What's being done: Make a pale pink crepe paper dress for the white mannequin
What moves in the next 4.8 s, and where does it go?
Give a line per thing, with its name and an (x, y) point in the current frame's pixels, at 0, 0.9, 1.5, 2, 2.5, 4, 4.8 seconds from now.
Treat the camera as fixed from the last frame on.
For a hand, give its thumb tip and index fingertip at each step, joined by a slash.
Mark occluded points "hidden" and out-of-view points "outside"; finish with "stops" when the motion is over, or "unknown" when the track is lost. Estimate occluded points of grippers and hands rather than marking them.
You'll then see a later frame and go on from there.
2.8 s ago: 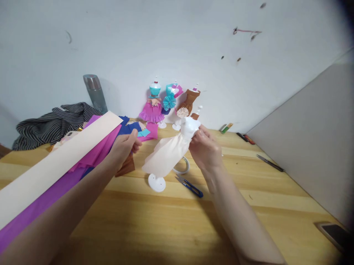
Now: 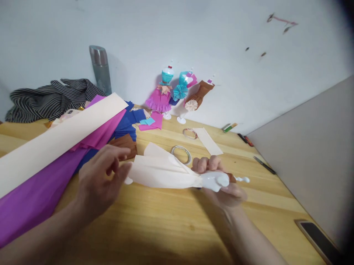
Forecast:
white mannequin with pale pink crepe paper skirt: (180, 175) (144, 139) (131, 146) (124, 150) (127, 146) (180, 134) (180, 144)
left hand: (129, 162)/(130, 155) (138, 124)/(137, 121) (119, 141)/(118, 128) unknown
right hand: (225, 186)/(213, 172) (188, 139)/(183, 134) (167, 155)/(168, 161) (167, 157)/(172, 162) (164, 166)/(164, 158) (206, 103)/(193, 108) (203, 113)/(188, 115)

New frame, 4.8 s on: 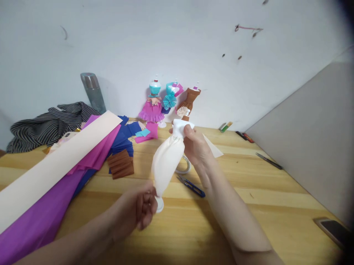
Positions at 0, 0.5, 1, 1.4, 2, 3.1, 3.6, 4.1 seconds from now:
white mannequin with pale pink crepe paper skirt: (170, 156) (161, 166) (158, 169) (160, 172) (126, 155) (165, 160) stops
left hand: (160, 184)/(157, 203) (154, 146)/(154, 149) (155, 147)/(153, 155) (159, 151)/(155, 157) (125, 134)/(122, 138) (156, 157)/(160, 156) (155, 157)/(156, 166) (157, 160)/(157, 169)
right hand: (186, 125)/(176, 126) (172, 136)/(164, 132) (165, 137)/(159, 137) (161, 140)/(156, 139) (153, 148)/(150, 146) (192, 138)/(173, 128) (181, 147)/(165, 138) (179, 148)/(164, 140)

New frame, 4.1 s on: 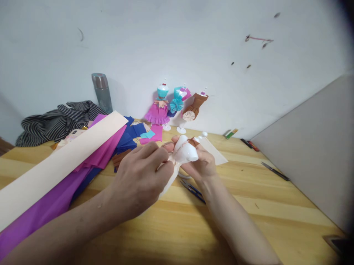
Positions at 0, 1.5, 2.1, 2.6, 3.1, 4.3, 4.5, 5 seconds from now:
white mannequin with pale pink crepe paper skirt: (174, 166) (164, 155) (162, 165) (159, 170) (156, 173) (158, 175) (160, 179) (162, 178)
left hand: (168, 163)/(168, 172) (156, 154)/(155, 164) (155, 154)/(153, 165) (154, 153)/(159, 156) (154, 150)/(153, 159) (157, 153)/(155, 160) (160, 157)/(157, 164) (159, 156)/(160, 162)
right hand: (190, 152)/(174, 144) (167, 159)/(175, 169) (167, 159)/(169, 170) (165, 159)/(167, 168) (165, 161)/(167, 172) (167, 154)/(173, 141) (167, 152)/(163, 143) (169, 150)/(170, 149)

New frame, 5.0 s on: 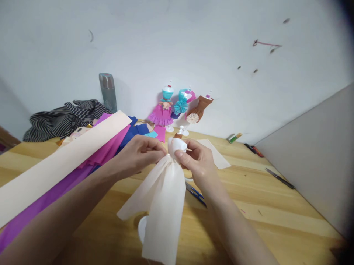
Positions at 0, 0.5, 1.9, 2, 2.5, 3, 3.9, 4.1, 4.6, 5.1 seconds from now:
white mannequin with pale pink crepe paper skirt: (167, 178) (166, 179) (166, 175) (166, 175) (169, 173) (171, 173) (174, 173) (174, 175) (175, 176) (174, 165)
left hand: (165, 156)/(166, 162) (166, 159)/(167, 152) (164, 148)/(155, 148) (166, 153)/(162, 148) (171, 159)/(164, 159) (165, 151)/(161, 161) (171, 158)/(168, 169) (169, 162)/(168, 168) (164, 169)/(167, 172) (163, 163)/(156, 174)
right hand: (174, 150)/(175, 150) (174, 152)/(174, 150) (190, 154)/(185, 149) (189, 153)/(187, 151) (189, 159)/(182, 152) (185, 158)/(181, 154) (187, 160)/(186, 150) (184, 162)/(185, 151) (180, 165)/(184, 151) (188, 154)/(194, 142)

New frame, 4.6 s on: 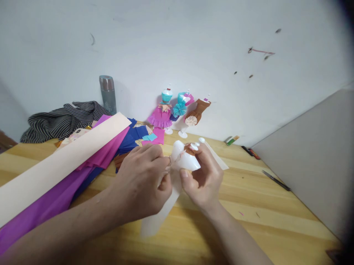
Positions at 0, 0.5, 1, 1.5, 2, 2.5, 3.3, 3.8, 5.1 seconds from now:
white mannequin with pale pink crepe paper skirt: (174, 178) (173, 167) (173, 164) (168, 164) (167, 164) (171, 159) (170, 155) (170, 156) (170, 178)
left hand: (164, 170)/(166, 173) (163, 165)/(156, 176) (170, 158)/(163, 168) (165, 159)/(166, 160) (163, 158)/(164, 153) (165, 159)/(170, 158) (163, 157)/(171, 146) (163, 157)/(174, 146) (166, 159)/(177, 149)
right hand: (179, 167)/(184, 154) (187, 156)/(193, 144) (180, 157)/(191, 146) (174, 161)/(185, 152) (174, 161)/(186, 154) (178, 159)/(191, 153) (175, 164)/(189, 149) (174, 163)/(190, 151) (177, 159)/(179, 146)

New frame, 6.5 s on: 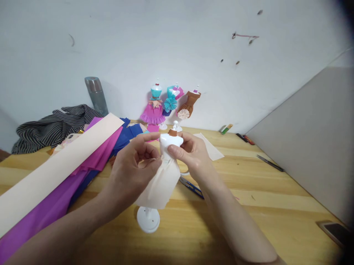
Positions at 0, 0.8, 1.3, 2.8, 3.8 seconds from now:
left hand: (161, 159)/(160, 138) (157, 161)/(163, 153) (158, 166)/(170, 154) (162, 160)/(155, 150) (165, 163)/(157, 160)
right hand: (166, 146)/(165, 140) (164, 146)/(166, 142) (163, 147)/(169, 147) (166, 150)/(164, 145) (165, 146)/(167, 145)

